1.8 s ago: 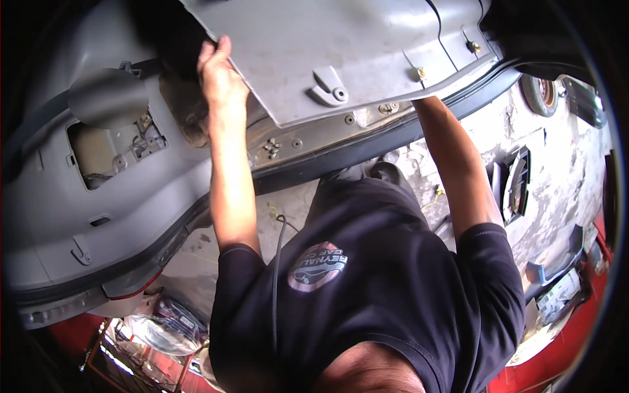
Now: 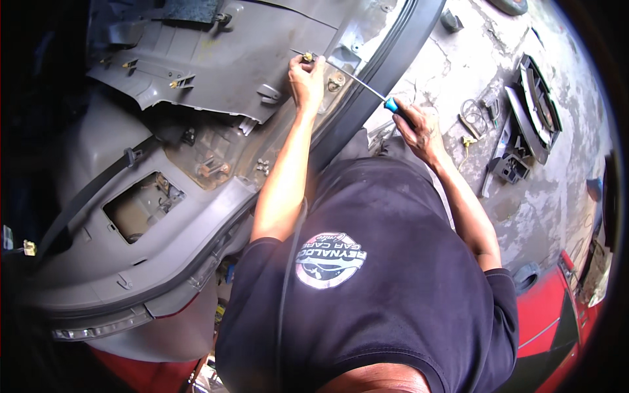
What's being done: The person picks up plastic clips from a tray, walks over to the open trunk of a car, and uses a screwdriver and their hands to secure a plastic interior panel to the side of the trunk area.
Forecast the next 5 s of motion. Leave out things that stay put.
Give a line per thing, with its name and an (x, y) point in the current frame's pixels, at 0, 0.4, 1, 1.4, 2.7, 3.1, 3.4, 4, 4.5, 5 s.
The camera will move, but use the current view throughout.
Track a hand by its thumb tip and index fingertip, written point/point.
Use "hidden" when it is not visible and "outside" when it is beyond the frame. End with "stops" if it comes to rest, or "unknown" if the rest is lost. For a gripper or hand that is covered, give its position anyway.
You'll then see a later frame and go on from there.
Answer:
blue-handled screwdriver: (387, 101) (385, 97) (390, 99) (385, 84) (378, 75) (387, 67) (386, 67) (250, 61) (250, 63) (256, 74)
small yellow plastic clip: (174, 84) (174, 84) (174, 84) (174, 84) (174, 84) (174, 84) (174, 84) (182, 71) hidden hidden
left hand: (322, 58)/(306, 58) (325, 55)/(305, 60) (319, 56)/(308, 59) (319, 51)/(301, 56) (312, 45)/(303, 52) (303, 46)/(307, 50) (292, 55)/(297, 55) (186, 70)/(172, 77) (191, 69)/(180, 72) (197, 80)/(188, 84)
right hand: (397, 119)/(395, 102) (398, 115)/(394, 95) (402, 115)/(397, 95) (399, 98)/(392, 80) (397, 89)/(385, 70) (406, 81)/(393, 62) (402, 82)/(391, 61) (274, 66)/(252, 51) (272, 71)/(252, 58) (275, 80)/(257, 66)

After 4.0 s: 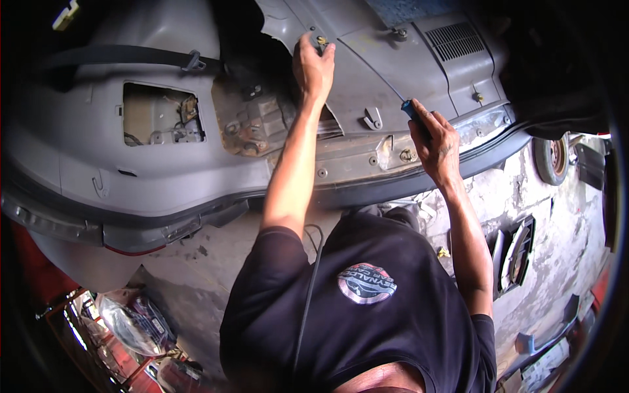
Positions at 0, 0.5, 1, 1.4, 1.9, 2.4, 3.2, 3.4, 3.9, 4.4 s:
blue-handled screwdriver: (405, 103) (398, 101) (383, 107) (381, 108) (382, 110) (472, 173) (550, 86) (550, 87) (546, 90) (543, 92)
left hand: (332, 46)/(314, 38) (329, 47)/(319, 40) (321, 58)/(311, 54) (323, 61)/(317, 56) (331, 72)/(326, 77) (358, 81)/(366, 80) (502, 23)/(490, 11) (504, 33)/(493, 20) (497, 29)/(489, 22) (505, 28)/(493, 25)
right hand: (417, 124)/(416, 100) (407, 122)/(403, 100) (391, 124)/(389, 102) (390, 126)/(389, 105) (392, 131)/(390, 108) (466, 186)/(477, 175) (552, 101)/(556, 87) (553, 103)/(555, 87) (550, 106)/(551, 90) (545, 109)/(548, 91)

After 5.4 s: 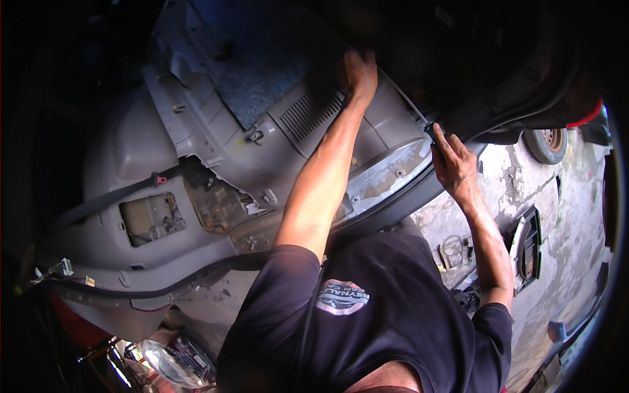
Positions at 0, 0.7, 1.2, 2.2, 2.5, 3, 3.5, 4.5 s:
large gray plastic trim panel: (258, 106) (258, 106) (258, 106) (258, 106) (253, 98) (244, 104) (262, 145) (356, 140)
blue-handled screwdriver: (429, 126) (432, 140) (416, 135) (404, 156) (395, 154) (402, 151) (448, 213) (456, 232)
left hand: (370, 50)/(364, 59) (347, 50)/(348, 50) (270, 142)/(287, 143) (250, 186)/(251, 184) (248, 182)/(250, 184) (248, 190)/(248, 196) (281, 223)/(283, 224) (289, 236)/(295, 235)
right hand: (438, 148)/(434, 124) (436, 154)/(439, 135) (418, 150)/(422, 135) (398, 169)/(399, 161) (385, 158)/(378, 160) (383, 150)/(387, 155) (429, 207)/(432, 209) (443, 235)/(448, 224)

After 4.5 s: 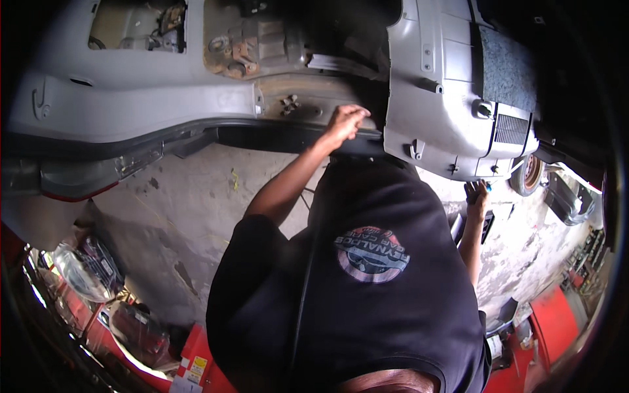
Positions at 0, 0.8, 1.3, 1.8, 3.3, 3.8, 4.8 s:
large gray plastic trim panel: (464, 74) (463, 81) (459, 88) (461, 106) (457, 21) (459, 7) (459, 7)
blue-handled screwdriver: (488, 186) (483, 192) (481, 198) (489, 209) (466, 223) (466, 223) (460, 225)
left hand: (363, 111)/(368, 114) (288, 43)/(293, 41) (290, 53)/(291, 41) (280, 79)/(279, 74) outside unknown
right hand: (481, 183)/(480, 177) (474, 187)/(474, 182) (473, 192)/(474, 188) (481, 207)/(480, 205) (463, 215)/(465, 217) (461, 218)/(463, 220) (457, 219)/(461, 222)

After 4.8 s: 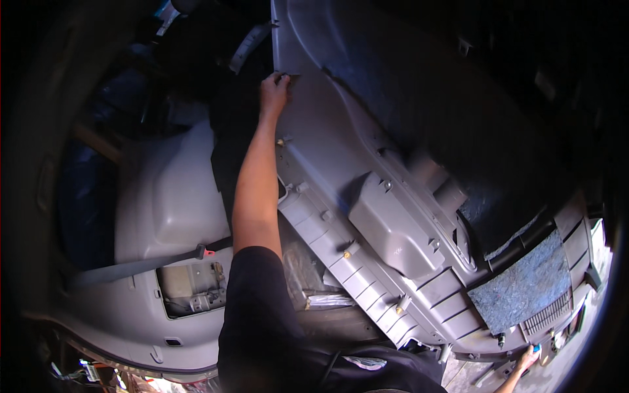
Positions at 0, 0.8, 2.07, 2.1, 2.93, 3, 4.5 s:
large gray plastic trim panel: (428, 231) (440, 236) (440, 234) (440, 235) (438, 239) stops
blue-handled screwdriver: (538, 348) (545, 340) stops
left hand: (285, 75)/(287, 75) (276, 137)/(275, 129) (283, 135)/(283, 132) (283, 135)/(283, 132) (286, 141)/(281, 134) (287, 141)/(281, 133) (285, 134)/(286, 134)
right hand: (533, 346)/(539, 343) (538, 339)/(541, 339) stops

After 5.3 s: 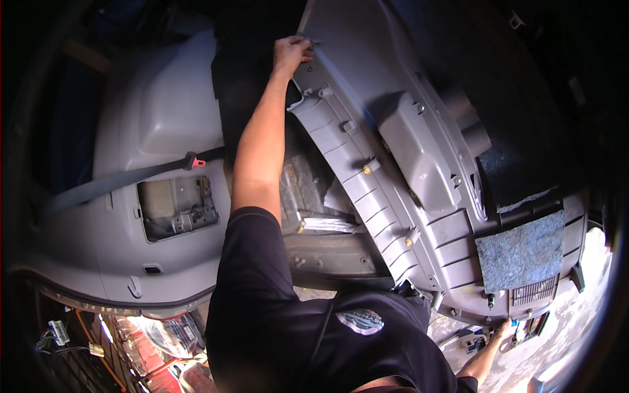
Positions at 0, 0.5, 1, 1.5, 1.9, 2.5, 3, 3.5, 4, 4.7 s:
large gray plastic trim panel: (452, 185) (455, 185) (455, 186) (451, 188) (457, 187) (472, 175) (480, 164) (476, 172) (482, 194) (488, 205)
blue-handled screwdriver: (515, 322) (513, 325) (514, 325) (515, 325) (516, 323) (525, 313) (524, 318) (524, 319) (523, 324) (522, 324)
small yellow plastic clip: hidden hidden hidden hidden (300, 62) (276, 175) (289, 200) (303, 213) (320, 195) (331, 201)
left hand: (308, 40)/(309, 42) (308, 43)/(308, 44) (313, 36)/(311, 42) (301, 44)/(303, 48) (292, 60)/(303, 59) (286, 181)/(278, 165) (290, 213)/(285, 206) (303, 224)/(303, 219) (317, 208)/(320, 204) (296, 223)/(295, 218)

